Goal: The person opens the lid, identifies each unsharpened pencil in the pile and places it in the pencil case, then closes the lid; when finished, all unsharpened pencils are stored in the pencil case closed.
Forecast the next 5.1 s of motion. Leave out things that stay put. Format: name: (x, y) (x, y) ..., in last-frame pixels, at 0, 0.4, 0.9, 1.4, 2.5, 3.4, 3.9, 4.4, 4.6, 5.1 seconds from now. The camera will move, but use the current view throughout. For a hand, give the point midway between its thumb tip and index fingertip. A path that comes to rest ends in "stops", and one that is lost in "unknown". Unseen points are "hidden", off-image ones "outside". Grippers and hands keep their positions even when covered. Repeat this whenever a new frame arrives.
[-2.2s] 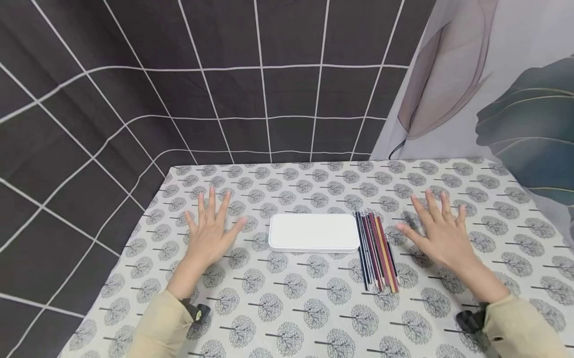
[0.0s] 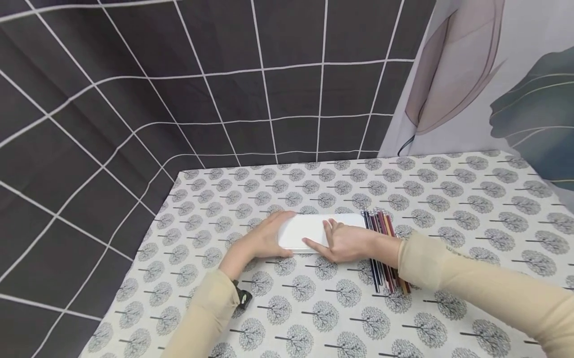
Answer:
white hinged pencil case: (321, 233) (321, 232) (320, 232) (319, 234) (319, 219) stops
dark teal unsharpened pencil: (370, 253) (370, 253) (370, 253) (370, 253) (370, 253) (370, 253) (369, 249) (372, 249) (370, 232) (356, 196)
left hand: (298, 234) (294, 230) (295, 231) (291, 229) (289, 225) (293, 226) stops
right hand: (317, 247) (319, 253) (321, 251) (330, 221) (371, 194) (371, 230) (377, 226) (374, 221) (375, 208) (362, 183)

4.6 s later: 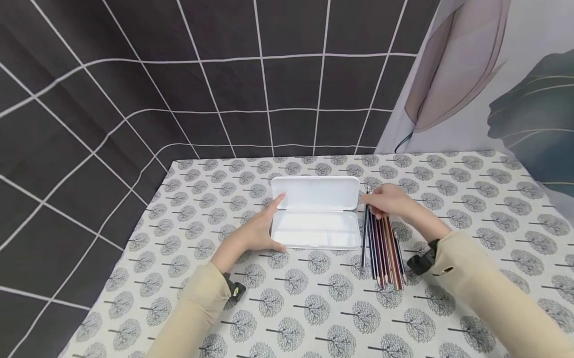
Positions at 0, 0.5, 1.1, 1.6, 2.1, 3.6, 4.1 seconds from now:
dark teal unsharpened pencil: (365, 229) (352, 192) (339, 204) (317, 211) (314, 231) stops
navy unsharpened pencil: (371, 245) (371, 245) (371, 245) (371, 245) (371, 245) (370, 243) (371, 231)
right hand: (371, 204) (359, 180) (338, 209) (336, 227) (339, 232) (370, 226) (377, 214)

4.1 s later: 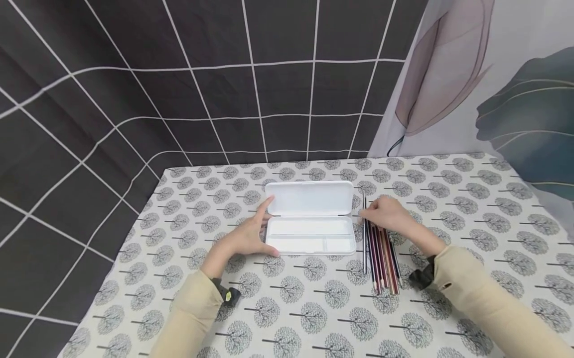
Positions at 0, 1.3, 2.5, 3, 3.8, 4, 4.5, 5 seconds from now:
navy unsharpened pencil: (365, 235) (321, 214) (312, 230) stops
red striped unsharpened pencil: hidden hidden (376, 253) (376, 253) (371, 253) (367, 253) (372, 251) (364, 196)
left hand: (279, 224) (281, 231) (281, 236) stops
right hand: (371, 217) (332, 222) (349, 226) (375, 232) (370, 229) (368, 231) (373, 225) (370, 176)

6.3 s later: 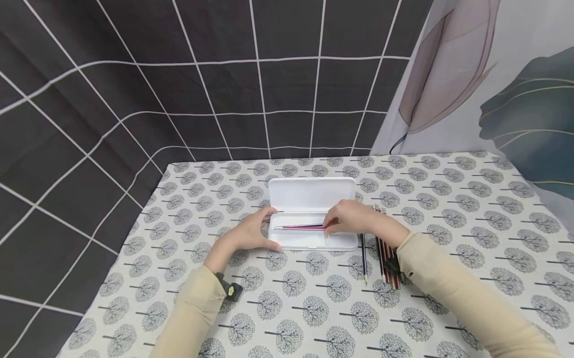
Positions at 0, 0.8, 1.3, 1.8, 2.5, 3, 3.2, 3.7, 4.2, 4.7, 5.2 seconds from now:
red striped unsharpened pencil: (385, 247) (385, 247) (385, 247) (385, 247) (376, 247) (364, 196) (350, 191) (322, 206) (313, 222) stops
right hand: (329, 233) (353, 226) (384, 225) (381, 223) (378, 225) (369, 181) (355, 178) (329, 215) (326, 228) (341, 226) (378, 219)

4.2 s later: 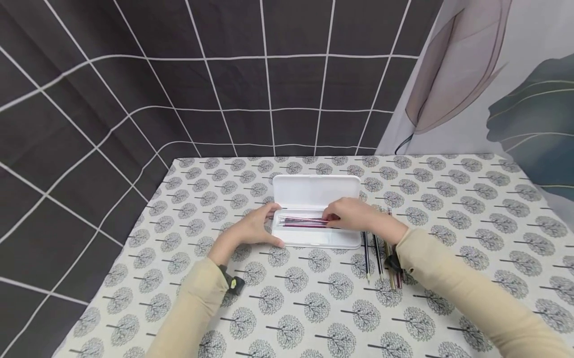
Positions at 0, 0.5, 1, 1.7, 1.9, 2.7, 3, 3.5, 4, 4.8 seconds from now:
gold unsharpened pencil: (388, 252) (388, 252) (388, 252) (389, 250) (387, 249) (378, 215) (360, 188) (346, 197) (317, 210) (319, 218)
right hand: (330, 226) (345, 225) (382, 219) (386, 224) (386, 223) (380, 186) (368, 168) (345, 192) (335, 219) (374, 214)

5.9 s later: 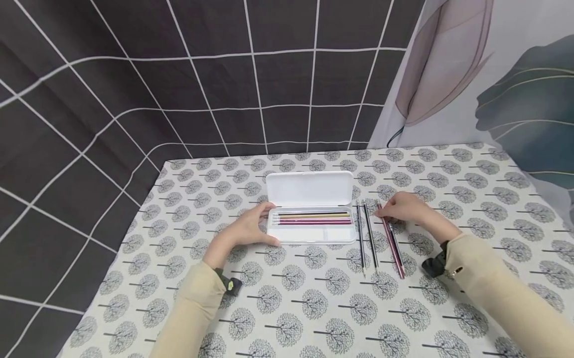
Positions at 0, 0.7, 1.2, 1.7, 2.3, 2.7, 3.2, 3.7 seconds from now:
white hinged pencil case: (310, 210) (310, 210) (310, 210) (310, 210) (310, 210) (310, 209) (311, 215) (311, 224)
red striped unsharpened pencil: (391, 241) (355, 179) (330, 193) (310, 217) (313, 217) (313, 217) (313, 217) hidden
left hand: (282, 226) (281, 225) (281, 225) (281, 225) (274, 210) (278, 175) (278, 190) (279, 231)
right hand: (386, 216) (365, 160) (333, 199) (329, 220) (348, 196) (350, 169) (352, 190) (354, 235)

